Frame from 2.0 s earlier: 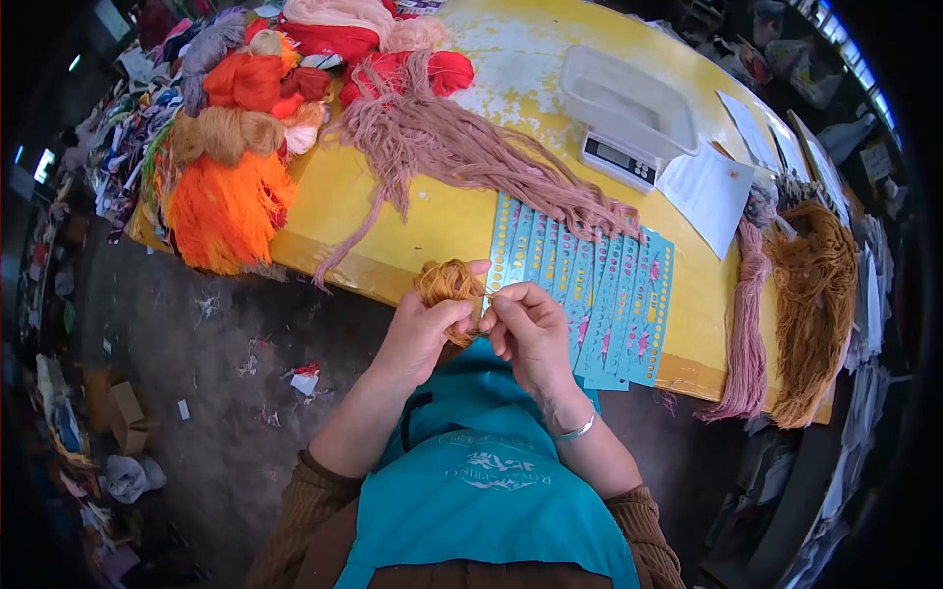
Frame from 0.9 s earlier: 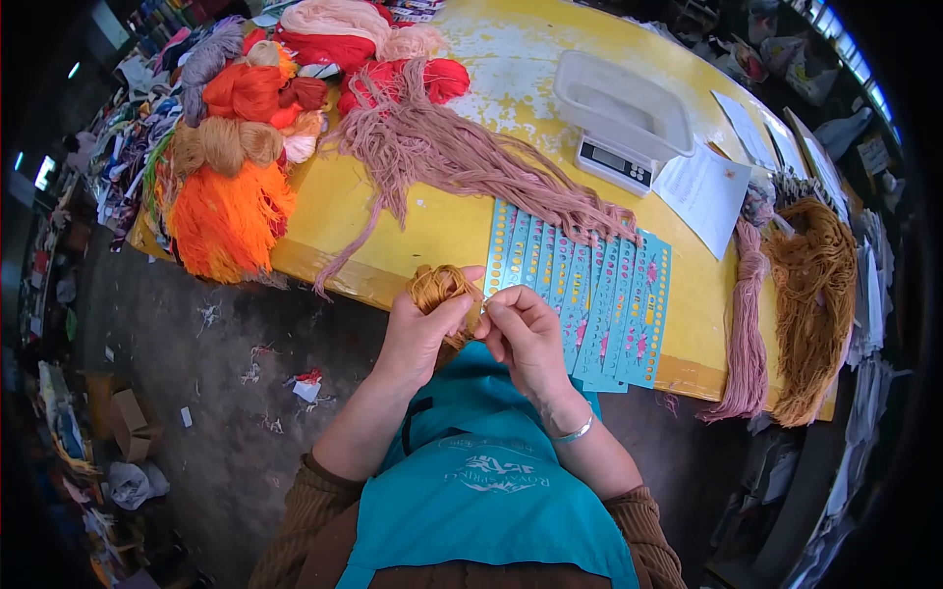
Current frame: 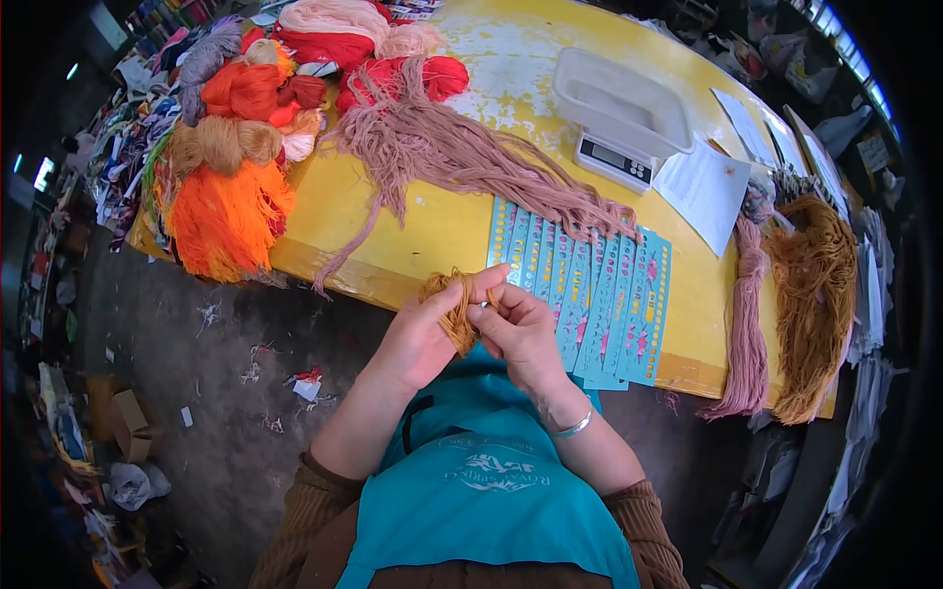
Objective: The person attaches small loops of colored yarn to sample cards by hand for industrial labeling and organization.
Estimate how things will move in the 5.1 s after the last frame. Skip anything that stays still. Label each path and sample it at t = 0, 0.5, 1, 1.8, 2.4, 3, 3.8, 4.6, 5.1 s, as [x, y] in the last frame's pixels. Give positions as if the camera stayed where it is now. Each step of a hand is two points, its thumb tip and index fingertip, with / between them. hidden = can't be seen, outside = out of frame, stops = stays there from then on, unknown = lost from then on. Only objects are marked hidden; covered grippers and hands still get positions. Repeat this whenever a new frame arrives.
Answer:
golden-brown yarn bundle: [454, 306] [448, 300] [442, 296] [443, 297] [453, 299] [314, 316] [219, 338] [437, 213] [449, 211]
thin golden-brown yarn loop: hidden hidden hidden hidden hidden [534, 243] [702, 284] [636, 250] [642, 256]
left hand: [448, 277]/[497, 274] [454, 293]/[480, 277] [466, 310]/[476, 281] [464, 313]/[480, 284] [453, 295]/[485, 281] [226, 295]/[224, 311] [259, 295]/[254, 268] [496, 207]/[497, 219] [499, 211]/[497, 205]
right hand: [472, 310]/[475, 308] [484, 306]/[484, 311] [486, 306]/[487, 309] [494, 300]/[493, 304] [488, 302]/[486, 306] [637, 198]/[628, 205] [678, 184]/[668, 177] [499, 221]/[503, 212] [513, 203]/[513, 201]

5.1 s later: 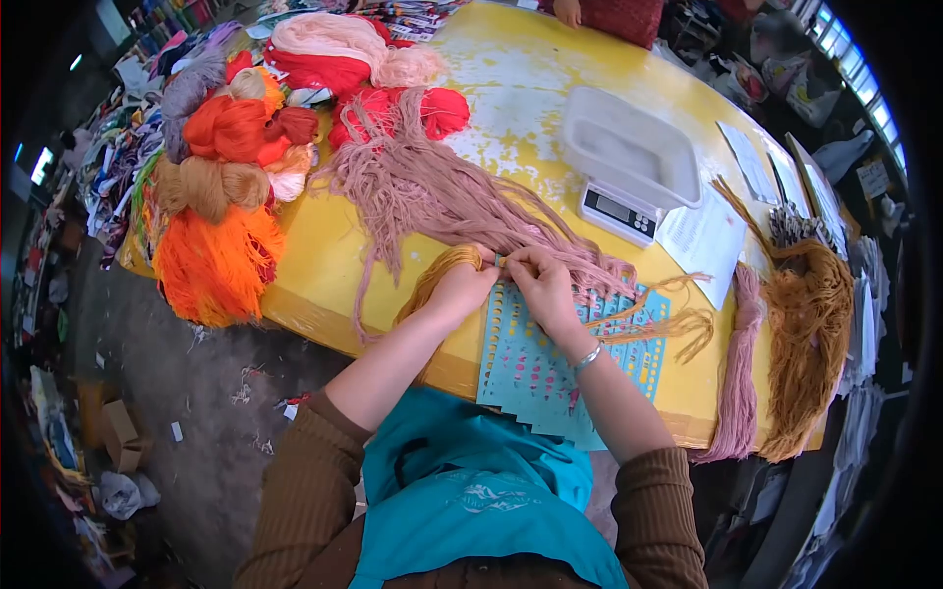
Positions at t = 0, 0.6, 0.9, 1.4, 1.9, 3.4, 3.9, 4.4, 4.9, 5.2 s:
golden-brown yarn bundle: [445, 268] [437, 275] [439, 266] [417, 263] [402, 261] [388, 278] [378, 255] [302, 264] [325, 386] [393, 386]
thin golden-brown yarn loop: [641, 324] [638, 324] [637, 324] [637, 325] [623, 317] [409, 250] [438, 264] [407, 236] [393, 225] [393, 225]
turquoise punched sample card: [505, 342] [500, 348] [502, 348] [497, 348] [496, 350] [495, 360] stops
left hand: [498, 271]/[495, 262] [486, 280]/[494, 275] [486, 272]/[493, 274] [452, 271]/[446, 277] [459, 257]/[455, 266] [438, 281]/[430, 265] [428, 263]/[418, 255] [336, 203]/[329, 197] [332, 360]/[372, 347] [397, 423]/[420, 400]
right hand: [513, 265]/[513, 262] [504, 279]/[508, 273] [499, 277]/[505, 272] [499, 280]/[503, 275] [489, 278]/[501, 276] [488, 284]/[490, 275] [493, 282]/[499, 274] [482, 287]/[496, 268] [428, 354]/[422, 342] [385, 390]/[359, 361]

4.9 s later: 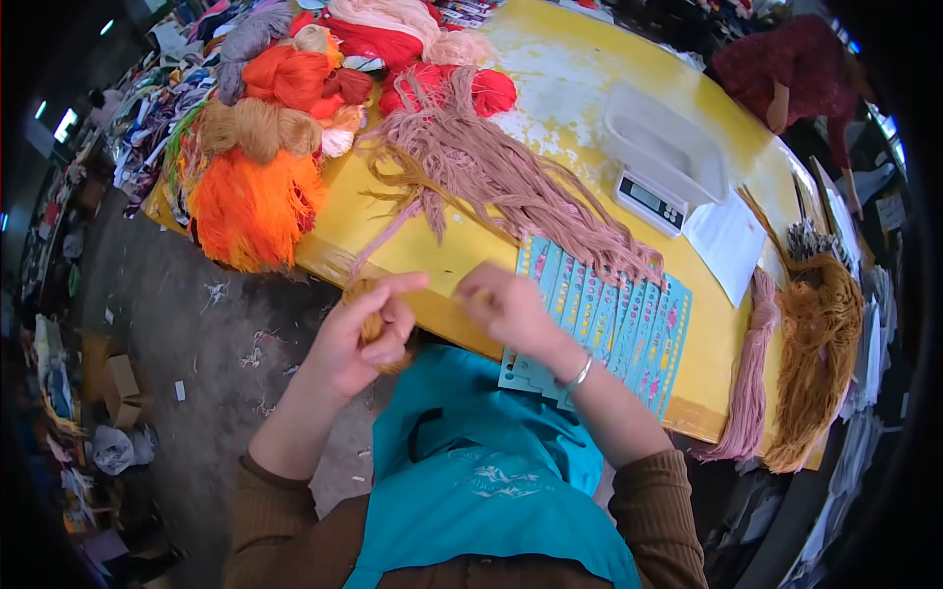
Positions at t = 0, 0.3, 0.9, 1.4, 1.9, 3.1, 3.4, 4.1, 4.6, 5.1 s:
golden-brown yarn bundle: [368, 317] [435, 326] [456, 345] [482, 336] [479, 324] [481, 327] [481, 327] [486, 332] [487, 344] [483, 329]
left hand: [380, 290]/[422, 282] [440, 359]/[463, 340] [449, 313]/[490, 297] [479, 328]/[517, 317] [506, 341]/[509, 311] [492, 313]/[531, 316] [497, 319]/[533, 317] [496, 325]/[527, 318] [472, 308]/[527, 309] [500, 330]/[532, 319]
right hand: [469, 305]/[463, 292] [424, 334]/[400, 303] [500, 311]/[501, 310] [532, 341]/[529, 346] unknown

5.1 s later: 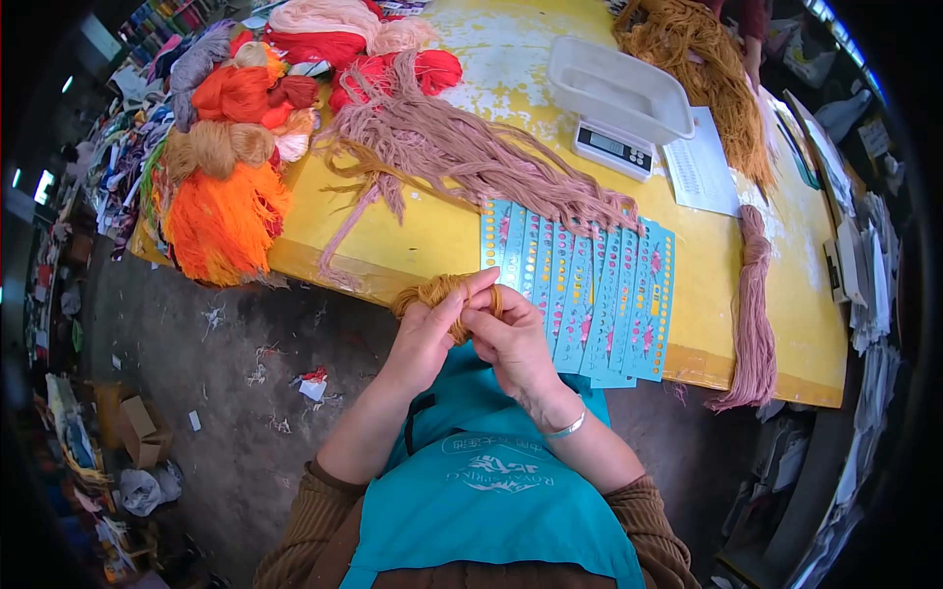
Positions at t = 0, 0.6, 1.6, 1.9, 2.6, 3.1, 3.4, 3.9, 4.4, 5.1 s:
golden-brown yarn bundle: [439, 294] [447, 298] [400, 303] [267, 312] [201, 344] [441, 241] [449, 221] [451, 213] [457, 219] [462, 207]
thin golden-brown yarn loop: hidden hidden [445, 292] [522, 216] [751, 237] [657, 217] stops
turquoise punched sample card: [516, 269] [516, 269] [516, 269] [516, 269] [516, 269] [516, 269] [516, 269] [519, 256] [529, 268] [535, 267]
left hand: [454, 291]/[491, 277] [441, 288]/[477, 275] [394, 296]/[406, 292] [165, 315]/[169, 331] [223, 281]/[225, 295] [507, 234]/[510, 213] [507, 215]/[506, 222] [502, 203]/[508, 207] [511, 227]/[511, 217] [512, 212]/[518, 218]
right hand: [465, 313]/[466, 309] [482, 302]/[487, 303] [465, 286]/[472, 293] [644, 146]/[635, 157] [771, 193]/[765, 185] [511, 244]/[509, 248] [513, 232]/[514, 228] [532, 201]/[532, 203] [534, 204]/[534, 204] [526, 210]/[528, 207]

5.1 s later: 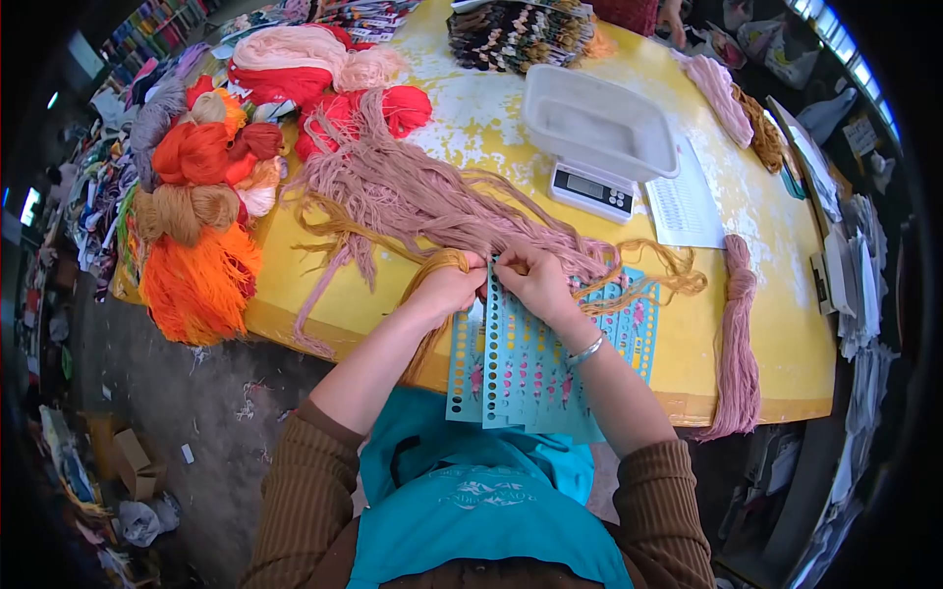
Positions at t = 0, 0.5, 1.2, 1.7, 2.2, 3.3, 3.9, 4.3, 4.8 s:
golden-brown yarn bundle: [435, 269] [407, 276] [445, 280] [323, 331] [382, 291] [321, 304] [408, 387] [400, 378] [402, 374]
thin golden-brown yarn loop: [634, 283] [631, 285] [633, 283] [403, 278] [371, 254] [377, 242] [371, 263] stops
turquoise punched sample card: [508, 345] [501, 348] [502, 348] [494, 352] [490, 351] [489, 354] [481, 337] stops
left hand: [486, 273]/[492, 278] [464, 267]/[463, 274] [494, 278]/[496, 277] [295, 249]/[299, 262] [428, 280]/[418, 272] [310, 257]/[345, 249] [398, 357]/[456, 346] [422, 377]/[439, 348] [434, 382]/[444, 347]
right hand: [500, 273]/[502, 268] [492, 277]/[500, 272] [488, 268]/[496, 262] [483, 275]/[493, 268] [489, 280]/[490, 272] [482, 284]/[490, 273] [459, 366]/[457, 372] [455, 381]/[453, 382] [456, 380]/[453, 379]

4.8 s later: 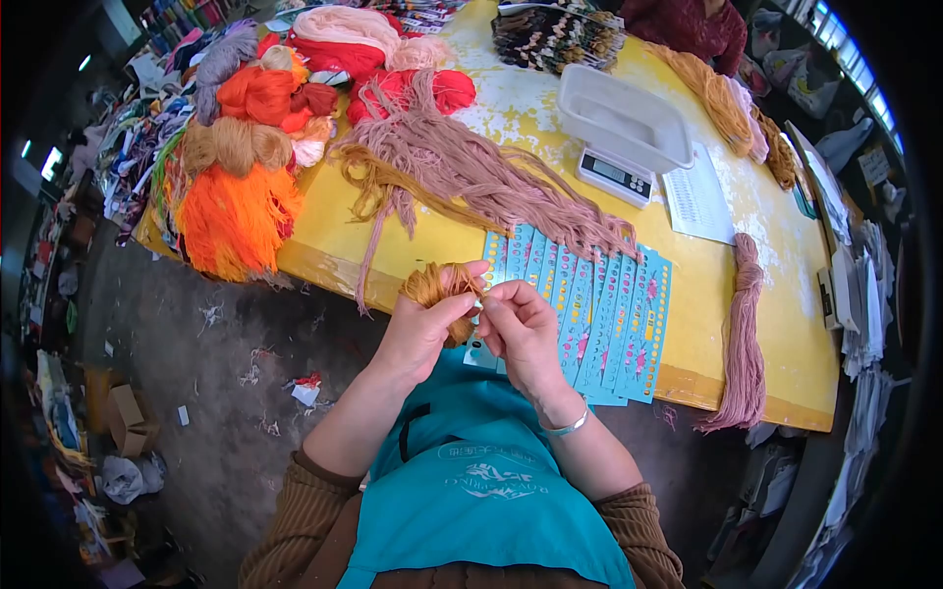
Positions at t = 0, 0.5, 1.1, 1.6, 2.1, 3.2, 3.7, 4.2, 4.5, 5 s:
golden-brown yarn bundle: [441, 290] [442, 292] [452, 303] stops
left hand: [471, 298]/[482, 270] [462, 281]/[489, 273] [445, 269]/[495, 268] [449, 273]/[502, 276] [452, 271]/[503, 275] [463, 290]/[500, 279] [439, 277]/[479, 268] [459, 283]/[500, 278] [459, 282]/[503, 277] [457, 292]/[494, 279]
right hand: [490, 300]/[487, 300] [487, 294]/[485, 295] [480, 295]/[478, 290] [470, 300]/[472, 306] [469, 301]/[472, 304] [478, 299]/[476, 300] [517, 286]/[509, 286] [471, 304]/[471, 305] [490, 306]/[492, 305] [488, 303]/[489, 304]

